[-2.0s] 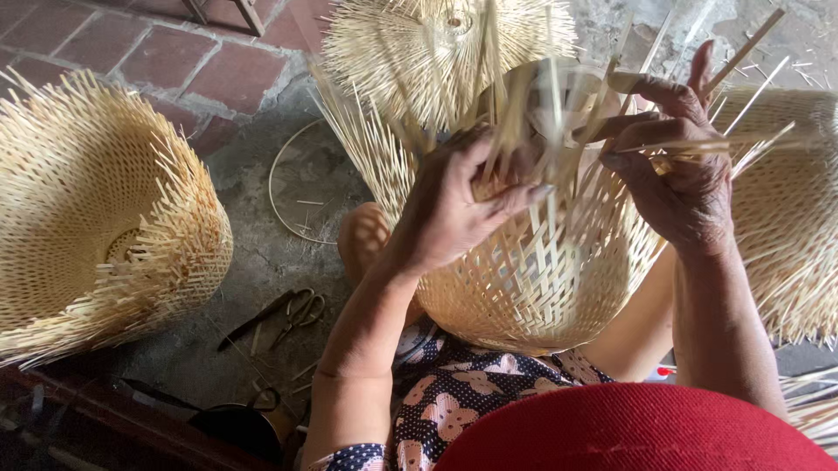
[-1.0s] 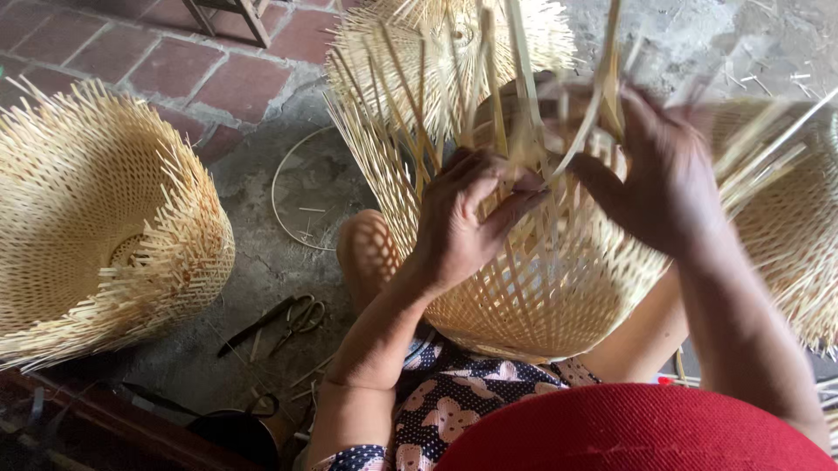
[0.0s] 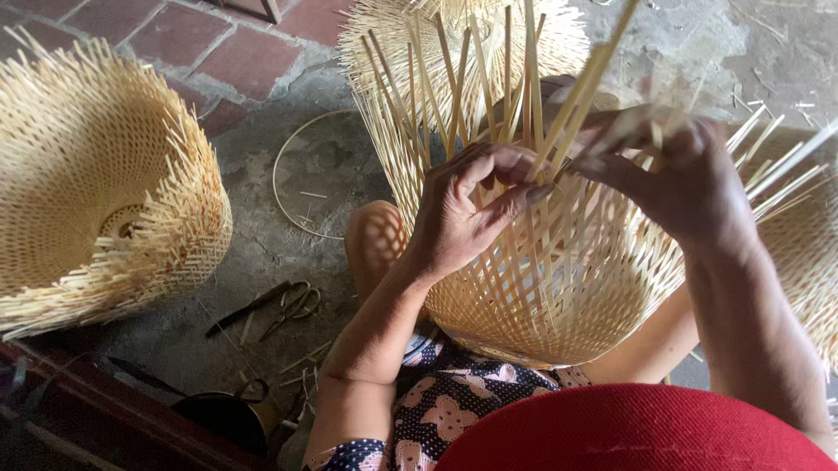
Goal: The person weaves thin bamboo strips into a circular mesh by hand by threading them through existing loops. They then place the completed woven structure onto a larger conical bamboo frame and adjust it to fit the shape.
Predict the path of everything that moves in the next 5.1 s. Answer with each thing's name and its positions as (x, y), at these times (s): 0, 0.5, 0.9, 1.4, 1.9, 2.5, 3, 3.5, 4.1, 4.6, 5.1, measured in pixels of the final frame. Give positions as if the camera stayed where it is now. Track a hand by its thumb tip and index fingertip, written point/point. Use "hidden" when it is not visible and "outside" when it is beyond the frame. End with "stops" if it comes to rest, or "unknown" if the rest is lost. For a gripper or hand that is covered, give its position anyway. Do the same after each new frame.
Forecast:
partly woven bamboo basket: (543, 259) (547, 259) (548, 261) (545, 255) (545, 258) (550, 262) (557, 271) (555, 267) (564, 270) (561, 270) (562, 277)
left hand: (543, 190)/(537, 160) (547, 184)/(535, 178) (478, 156)/(464, 120) (527, 168)/(521, 162) (549, 177)/(543, 113) (566, 196)/(567, 130) (568, 193)/(533, 122) (572, 194)/(542, 142) (583, 191)/(584, 177) (588, 207)/(587, 170) (582, 199)/(573, 183)
right hand: (586, 165)/(592, 152) (551, 155)/(562, 143) (564, 138)/(577, 115) (709, 119)/(706, 126) (663, 148)/(671, 128) (665, 152)/(669, 148) (640, 159)/(647, 163) (646, 156)/(655, 162) (659, 152)/(664, 163) (631, 177)/(651, 151) (613, 172)/(629, 147)

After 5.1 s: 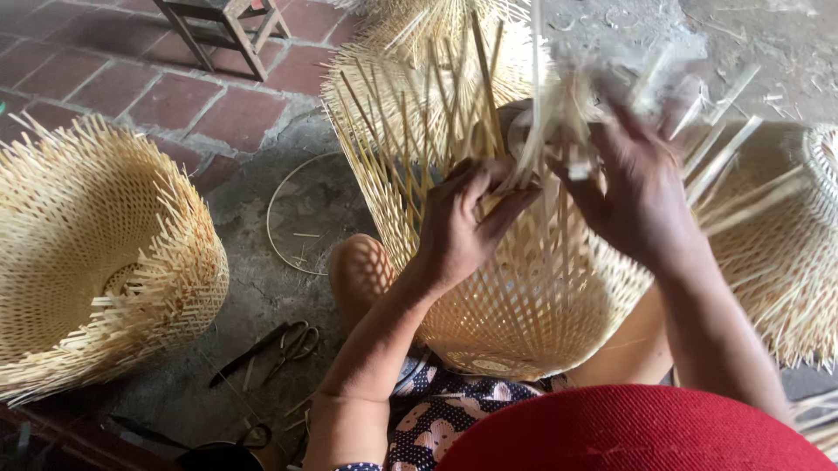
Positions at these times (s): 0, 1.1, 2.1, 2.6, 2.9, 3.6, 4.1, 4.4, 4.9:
partly woven bamboo basket: (526, 272) (510, 261) (509, 245) (508, 237) (515, 235) (519, 243) (518, 237) stops
left hand: (533, 195)/(521, 181) (503, 170)/(493, 154) (473, 147)/(462, 137) (552, 191)/(541, 145) (556, 198)/(538, 162) (554, 198)/(543, 187) (557, 195)/(555, 187) (554, 198)/(561, 194) (553, 189)/(550, 175)
right hand: (557, 164)/(566, 139) (513, 140)/(526, 132) (590, 126)/(599, 120) (606, 153)/(605, 143) (595, 141)/(599, 146) (580, 172)/(602, 175) (578, 155)/(585, 150) (558, 170)/(565, 169) (560, 162)/(576, 112)

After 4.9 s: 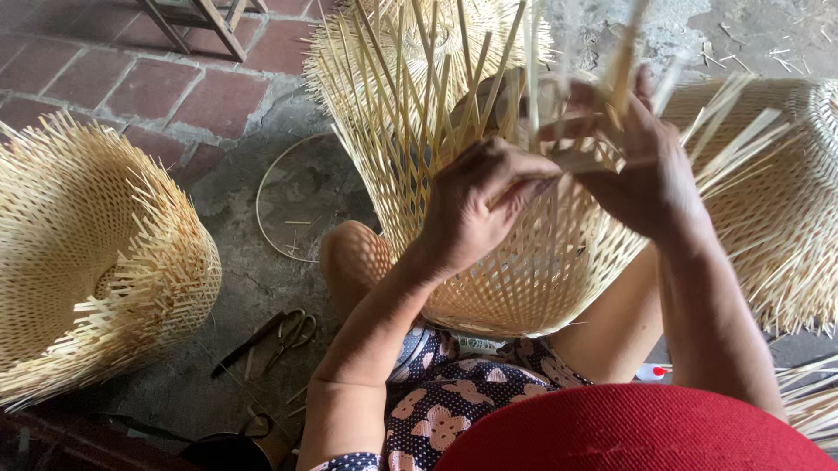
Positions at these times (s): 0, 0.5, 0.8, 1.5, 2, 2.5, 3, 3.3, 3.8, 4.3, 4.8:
left hand: (549, 183)/(546, 168) (534, 174)/(525, 160) (529, 179)/(523, 171) (473, 154)/(462, 142) (535, 211)/(525, 186) (540, 210)/(535, 177) (537, 199)/(528, 183) (532, 208)/(527, 192) (534, 192)/(521, 175) (500, 160)/(483, 125) (523, 192)/(509, 171)
right hand: (556, 154)/(573, 99) (568, 144)/(580, 122) (546, 154)/(548, 142) (572, 141)/(595, 151) (578, 196)/(588, 150) (571, 172)/(598, 178) (565, 174)/(584, 165) (553, 173)/(564, 136) (555, 154)/(566, 137) (568, 159)/(560, 128) (644, 180)/(663, 180)

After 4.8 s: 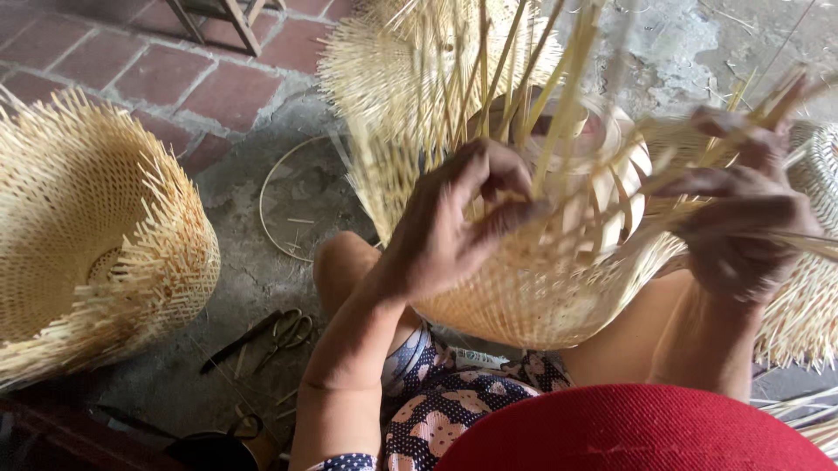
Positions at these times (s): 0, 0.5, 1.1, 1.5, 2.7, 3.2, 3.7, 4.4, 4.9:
left hand: (540, 207)/(528, 186) (560, 220)/(554, 178) (569, 230)/(554, 212) (571, 221)/(551, 210) (537, 195)/(501, 132) (547, 202)/(540, 172) (564, 218)/(547, 185) (558, 221)/(535, 211) (560, 213)/(544, 201)
right hand: (661, 203)/(680, 205) (611, 182)/(627, 174) (584, 190)/(586, 182) (614, 172)/(637, 163) (582, 150)/(577, 156) (629, 161)/(637, 158) (615, 168)/(620, 176) (602, 187)/(600, 176) (581, 182)/(589, 169)

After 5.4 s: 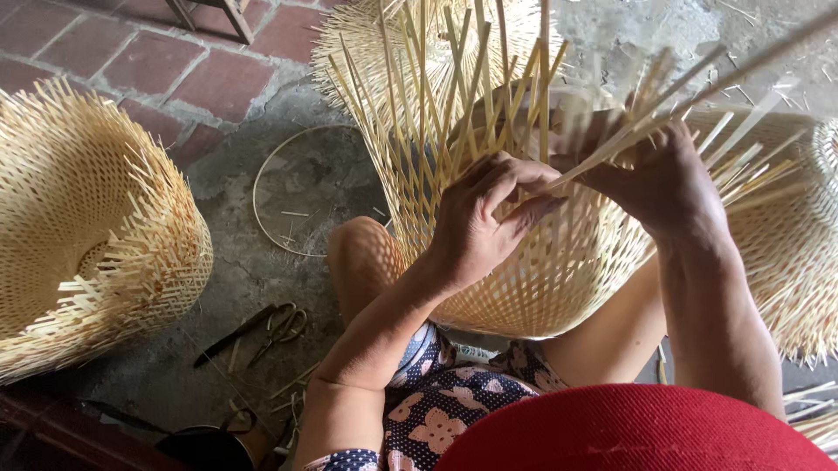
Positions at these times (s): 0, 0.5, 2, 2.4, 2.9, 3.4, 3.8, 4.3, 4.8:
left hand: (553, 203)/(546, 180) (505, 155)/(483, 118) (543, 209)/(546, 157) (551, 221)/(540, 182) (554, 224)/(559, 199) (557, 204)/(549, 179) (554, 194)/(547, 178) (547, 194)/(537, 163) (535, 186)/(525, 166)
right hand: (573, 172)/(593, 141) (585, 146)/(591, 168) (611, 166)/(624, 174) (602, 172)/(623, 174) (612, 154)/(616, 148) (599, 177)/(616, 168) (588, 163)/(611, 161) (573, 149)/(582, 142) (554, 149)/(564, 137)

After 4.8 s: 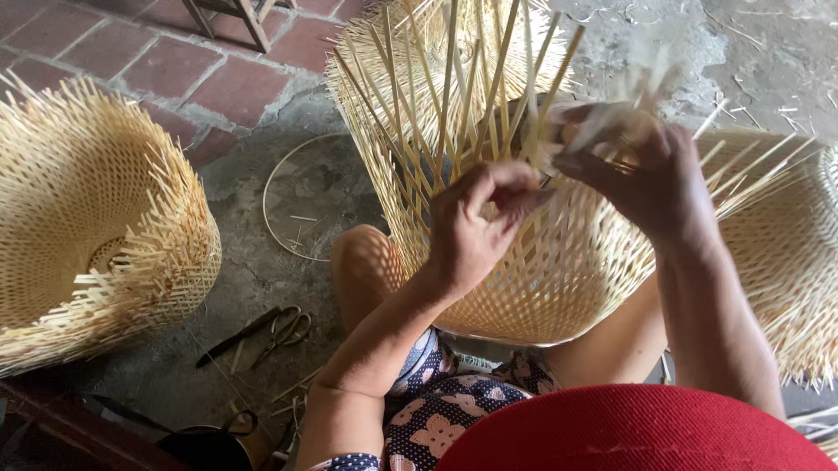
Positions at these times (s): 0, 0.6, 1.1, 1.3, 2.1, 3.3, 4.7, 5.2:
partly woven bamboo basket: (526, 246) (530, 242) (537, 242) (541, 245) (546, 245) (535, 247) (533, 240) (544, 241)
left hand: (543, 195)/(533, 176) (507, 177)/(507, 169) (568, 202)/(554, 161) (578, 204)/(556, 170) (576, 220)/(578, 208) (554, 191)/(538, 178) (565, 202)/(562, 155) (585, 221)/(575, 207)
right hand: (561, 160)/(572, 148) (656, 164)/(680, 151) (617, 167)/(636, 171) (612, 174)/(619, 150) (598, 192)/(608, 162) (592, 167)/(623, 134) (643, 168)/(648, 166) (643, 196)/(640, 148)

